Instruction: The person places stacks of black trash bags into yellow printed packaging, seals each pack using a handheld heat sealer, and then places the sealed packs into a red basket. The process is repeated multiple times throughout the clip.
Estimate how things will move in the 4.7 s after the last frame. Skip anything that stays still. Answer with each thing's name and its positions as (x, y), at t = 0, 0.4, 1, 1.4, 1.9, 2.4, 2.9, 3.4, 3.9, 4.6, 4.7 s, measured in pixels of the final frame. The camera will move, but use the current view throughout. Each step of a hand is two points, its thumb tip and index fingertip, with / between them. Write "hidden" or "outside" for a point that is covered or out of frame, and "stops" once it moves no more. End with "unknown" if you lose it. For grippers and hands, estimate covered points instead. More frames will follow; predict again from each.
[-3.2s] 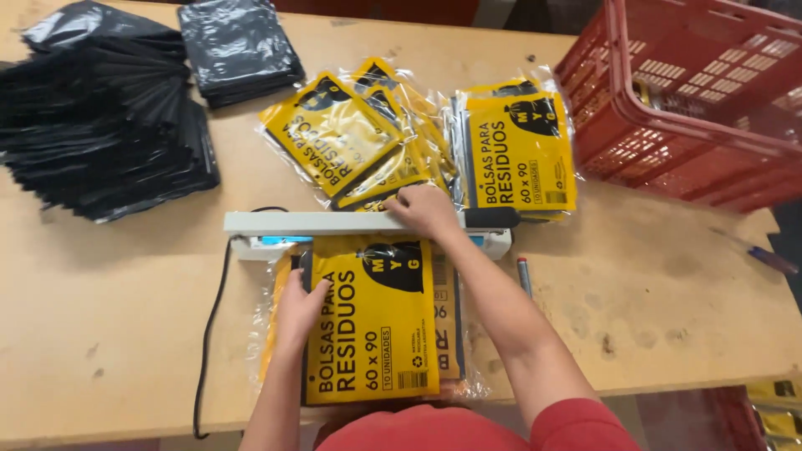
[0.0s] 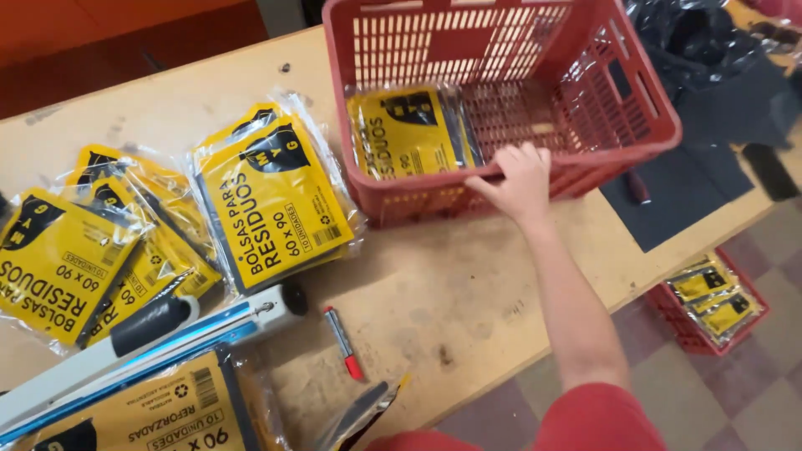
red plastic basket: (501, 100) (504, 182) (377, 260) stops
yellow 60x90 trash bag pack: hidden (366, 419) (605, 189) (447, 224) stops
yellow 60x90 trash bag pack: (273, 200) (273, 200) (273, 200) (273, 200) (281, 195) (281, 186) (227, 375) outside outside outside outside
right hand: (466, 179)/(498, 172) (535, 252)/(550, 265) (697, 213)/(696, 214) (474, 148)/(489, 128) (273, 163)/(304, 118) (303, 128)/(312, 126) (228, 416)/(241, 439) (160, 449)/outside (207, 363)/(224, 353) (176, 358)/(191, 353) (106, 379)/(127, 381)

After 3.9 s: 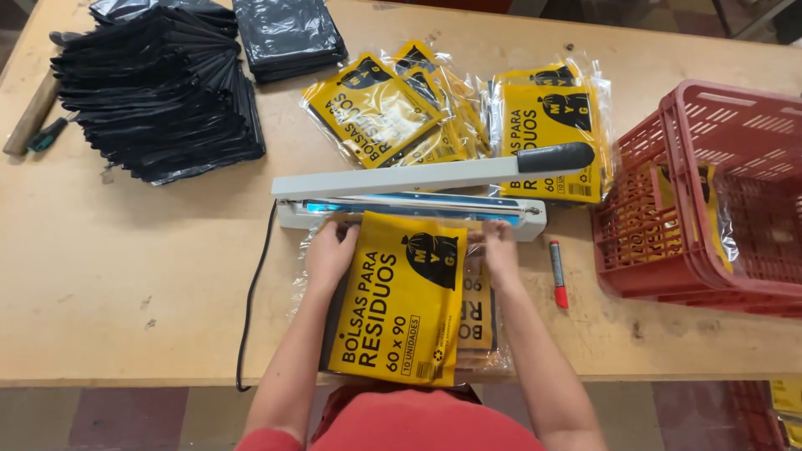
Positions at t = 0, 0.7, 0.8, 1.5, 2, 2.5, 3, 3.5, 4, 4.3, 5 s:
yellow 60x90 trash bag pack: (401, 298) (406, 289) (404, 290) (400, 291) (404, 286) (401, 288) (406, 288) (427, 296) (408, 290) stops
left hand: (361, 229)/(352, 234) (344, 218)/(348, 222) (344, 215)/(348, 220) (356, 218)/(354, 230) (364, 238)/(361, 246) (373, 243)/(355, 239) (366, 254)/(368, 253) (388, 235)/(385, 237) (352, 205)/(349, 203) (352, 219)/(350, 222) (357, 222)/(352, 231)
right hand: (474, 225)/(479, 227) (464, 207)/(478, 209) (444, 190)/(458, 199) (404, 182)/(431, 193) (407, 179)/(436, 191) (405, 179)/(432, 192) (472, 194)/(477, 181) (460, 268)/(465, 257) (460, 213)/(465, 223) (452, 197)/(466, 202) (409, 178)/(436, 196)

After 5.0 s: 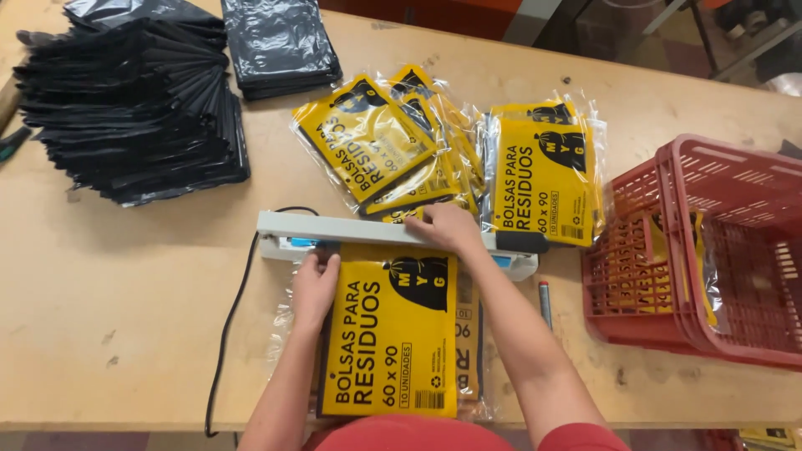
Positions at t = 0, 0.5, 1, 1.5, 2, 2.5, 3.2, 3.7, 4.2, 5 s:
yellow 60x90 trash bag pack: (391, 331) (391, 340) (392, 328) (399, 322) (487, 335) outside hidden hidden hidden (741, 273)
yellow 60x90 trash bag pack: (545, 179) (545, 179) (545, 179) (545, 179) (545, 179) (545, 179) (526, 173) (564, 124) (667, 209) (401, 338)
left hand: (342, 258)/(336, 265) (354, 287)/(348, 288) (355, 294)/(338, 284) (371, 318)/(371, 317) (467, 305)/(471, 307) (481, 316)/(487, 314) (434, 342)/(446, 343) (432, 332)/(441, 339) (457, 342)/(395, 230) (348, 290)/(346, 284)
right hand: (399, 216)/(425, 233) (400, 218)/(428, 230) (403, 217)/(428, 227) (477, 307)/(505, 282) (647, 378)/(639, 368) outside (569, 124)/(576, 109) (624, 48)/(623, 49) (778, 173)/outside (488, 284)/(499, 268)

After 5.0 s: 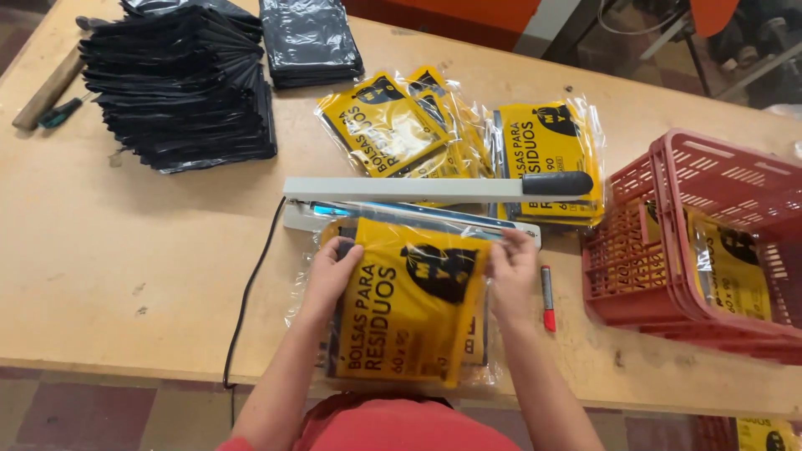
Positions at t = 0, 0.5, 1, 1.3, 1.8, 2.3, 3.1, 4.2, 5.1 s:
white heat sealer with hinged arm: (424, 203) (424, 203) (421, 204) (413, 214) (412, 213) (409, 213) (417, 208) stops
yellow 60x90 trash bag pack: (411, 303) (399, 305) (396, 300) (394, 306) (393, 315) (393, 312) (392, 299) outside (746, 273)
yellow 60x90 trash bag pack: (548, 157) (548, 157) (548, 157) (548, 157) (548, 157) (548, 157) (548, 157) (548, 157) (530, 161)
left hand: (365, 251)/(363, 248) (350, 227)/(347, 232) (346, 220)/(345, 226) (345, 221)/(344, 227) (372, 245)/(358, 248) (370, 255)/(347, 252) (372, 272)/(371, 270) (461, 291)/(462, 282) unknown
right hand: (494, 248)/(505, 233) (482, 231)/(492, 219) (422, 178)/(445, 190) (417, 194)/(437, 207) (418, 198)/(439, 210) (417, 197)/(438, 209) (471, 209)/(473, 206) outside (536, 158)/(564, 157)

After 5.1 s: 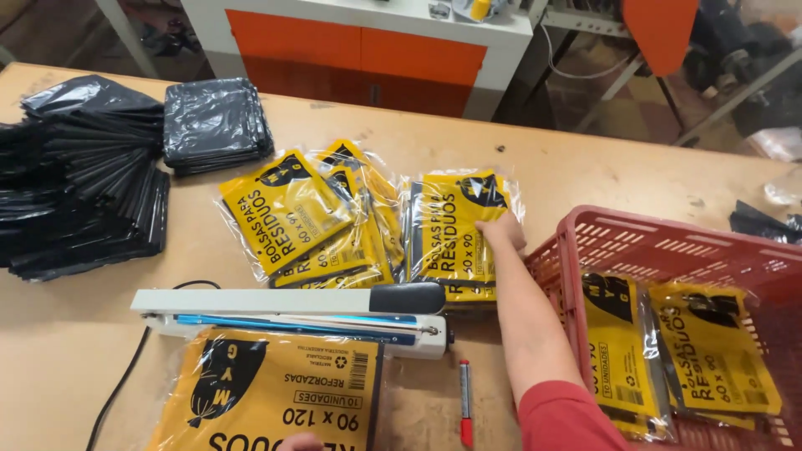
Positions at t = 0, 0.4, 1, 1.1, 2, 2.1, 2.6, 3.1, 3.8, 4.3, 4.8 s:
yellow 60x90 trash bag pack: (461, 229) (461, 227) (461, 286) (317, 370) (311, 415) (312, 415) (303, 416) (304, 415) (303, 426) (306, 414) (321, 412)
right hand: (468, 225)/(501, 221) (504, 216)/(513, 212) (428, 435)/(504, 390) outside/(395, 378) (381, 343)/(382, 346) (377, 345)/(382, 347) (334, 331)/(348, 336) (293, 298)/(324, 311) (287, 297)/(322, 309) (302, 290)/(329, 304) (374, 368)/(392, 342)

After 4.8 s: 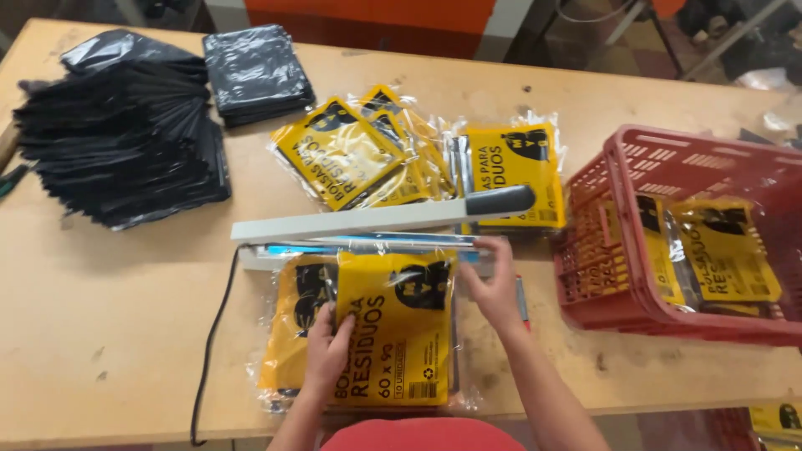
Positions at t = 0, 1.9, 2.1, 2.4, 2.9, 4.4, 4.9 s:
yellow 60x90 trash bag pack: (391, 328) (726, 259) stops
yellow 60x90 trash bag pack: (511, 178) (493, 184) (496, 186) (562, 133) (551, 321) (375, 333) (373, 330)
right hand: (462, 266)/(473, 247) (532, 141)/(545, 139) (542, 135)/(547, 138) (601, 78)/(595, 97) (645, 218)/(669, 243) (441, 249)/(454, 249) (371, 222)/(397, 233)

